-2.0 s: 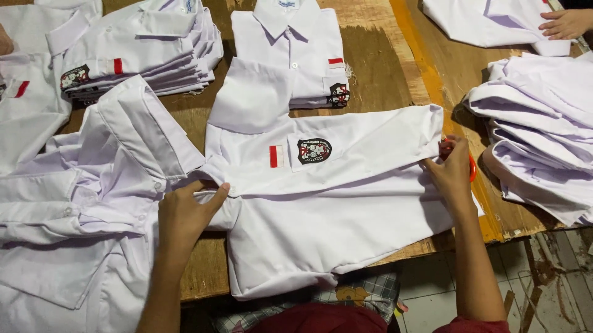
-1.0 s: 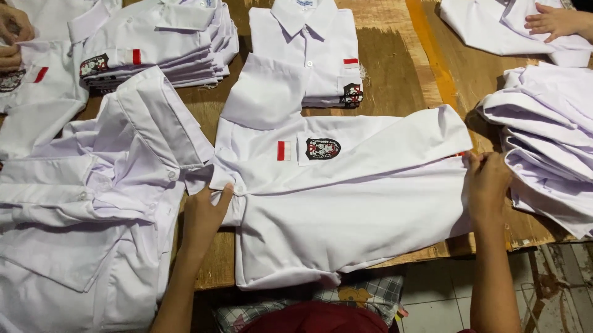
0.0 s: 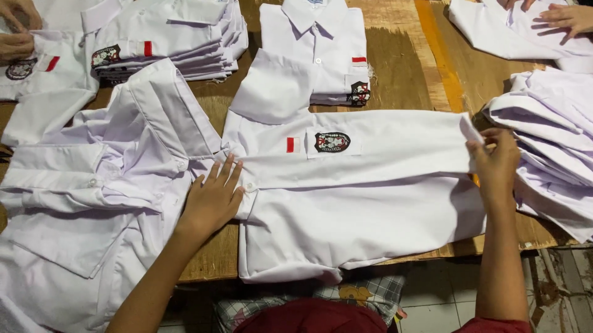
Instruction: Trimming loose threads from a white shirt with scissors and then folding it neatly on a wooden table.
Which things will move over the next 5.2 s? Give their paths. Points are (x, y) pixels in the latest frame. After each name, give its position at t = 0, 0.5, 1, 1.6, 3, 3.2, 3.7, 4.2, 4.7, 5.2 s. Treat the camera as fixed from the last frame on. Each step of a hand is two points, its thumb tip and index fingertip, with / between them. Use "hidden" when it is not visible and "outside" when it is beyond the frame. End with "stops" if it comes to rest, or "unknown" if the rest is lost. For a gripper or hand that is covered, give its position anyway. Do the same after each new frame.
left hand: (242, 189)/(239, 161) (287, 185)/(280, 177) (281, 176)/(276, 172) (279, 177)/(275, 173) (287, 179)/(284, 179) (288, 174)/(286, 166) (289, 172)/(290, 168) (288, 173)/(290, 168) (278, 179)/(291, 159) (263, 182)/(286, 161)
right hand: (472, 143)/(484, 134) (296, 187)/(295, 184) (293, 187)/(293, 181) (294, 182)/(292, 177) (297, 172)/(294, 172) (296, 168)/(293, 169) (296, 168)/(293, 165) (296, 171)/(293, 167) (337, 177)/(327, 168) (401, 161)/(395, 143)

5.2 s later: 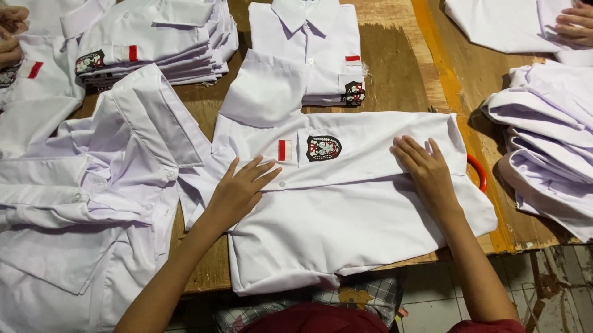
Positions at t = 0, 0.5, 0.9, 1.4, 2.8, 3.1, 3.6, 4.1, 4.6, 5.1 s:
left hand: (258, 190)/(280, 168) (260, 192)/(278, 170) (280, 164)/(296, 149) (312, 120)/(311, 117) (306, 123)/(300, 121) (308, 115)/(299, 113) (302, 120)/(293, 111) (342, 201)/(345, 193) (327, 250)/(345, 235) (300, 187)/(311, 168)
right hand: (399, 164)/(393, 147) (469, 162)/(494, 154) (488, 114)/(484, 105) (476, 106)/(467, 124) (469, 124)/(470, 125) (466, 124)/(478, 119) (394, 106)/(400, 106) (394, 141)/(395, 127) (455, 179)/(469, 166) (471, 208)/(492, 214)

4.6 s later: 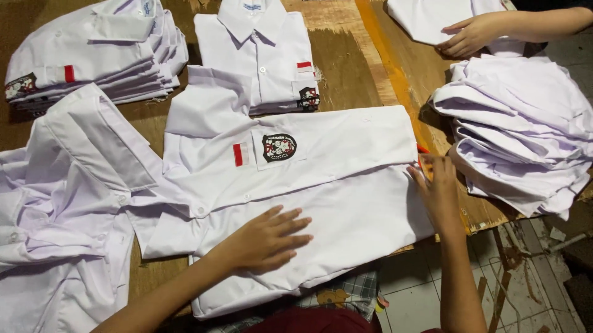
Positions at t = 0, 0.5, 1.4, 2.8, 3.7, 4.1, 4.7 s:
left hand: (295, 255)/(311, 238) (263, 195)/(273, 175) (263, 201)/(274, 174) (276, 188)/(275, 184) (286, 190)/(281, 184) stops
right hand: (410, 171)/(421, 157) (427, 197)/(446, 200) (357, 182)/(335, 162) (287, 191)/(288, 188) (296, 191)/(291, 183) (296, 189)/(299, 184) (294, 185)/(299, 189)

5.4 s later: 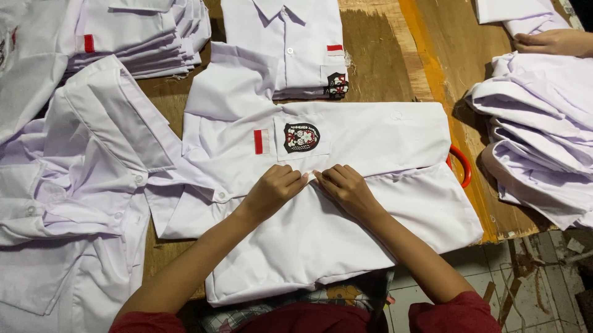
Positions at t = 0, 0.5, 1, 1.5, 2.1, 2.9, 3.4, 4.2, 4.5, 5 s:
white short-sleeved shirt with badge: (308, 180) (308, 180) (309, 181) (305, 186) (293, 188) stops
left hand: (302, 179)/(302, 183) (307, 178)/(302, 179) (307, 181)/(305, 177) (264, 201)/(275, 177) (306, 165)/(310, 143) (300, 167)/(307, 144) (326, 188)/(327, 176) (320, 176)/(317, 171) stops
right hand: (317, 176)/(320, 179) (317, 175)/(316, 174) (315, 185)/(320, 189) (383, 181)/(375, 165) (348, 164)/(345, 137) (393, 160)/(383, 142) (345, 183)/(345, 178) (364, 180)/(365, 174) (370, 169)/(371, 169) (337, 172)/(336, 169)

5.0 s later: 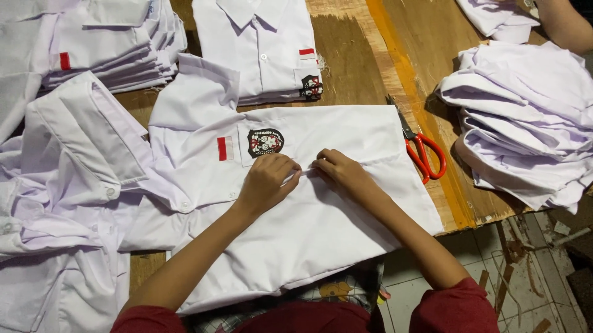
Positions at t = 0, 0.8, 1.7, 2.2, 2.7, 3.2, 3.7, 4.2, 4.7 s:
left hand: (300, 173)/(297, 169) (302, 179)/(303, 176) (302, 177)/(302, 176) (302, 179)/(300, 177) (311, 182)/(307, 172) (313, 174)/(307, 175) (310, 173)/(308, 174) (311, 174)/(313, 167) (310, 188)/(317, 172)
right hand: (316, 170)/(315, 167) (321, 175)/(318, 173) (318, 177)/(319, 172) (319, 178)/(316, 172) (326, 179)/(323, 170) (323, 172)/(324, 173) (320, 171)/(320, 172) (318, 173)/(320, 172) (345, 183)/(343, 175)

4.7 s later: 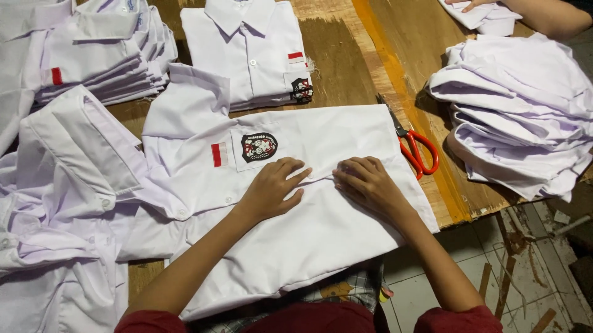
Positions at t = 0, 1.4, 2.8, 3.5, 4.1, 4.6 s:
left hand: (303, 189)/(310, 173) (345, 189)/(348, 177) (356, 174)/(350, 172) (351, 172)/(357, 165) (355, 179)/(354, 174) (302, 196)/(309, 172)
right hand: (338, 182)/(335, 174) (358, 172)/(362, 171) (361, 170)/(362, 168) (362, 167)/(366, 175) (369, 186)/(366, 182) (402, 183)/(400, 175)

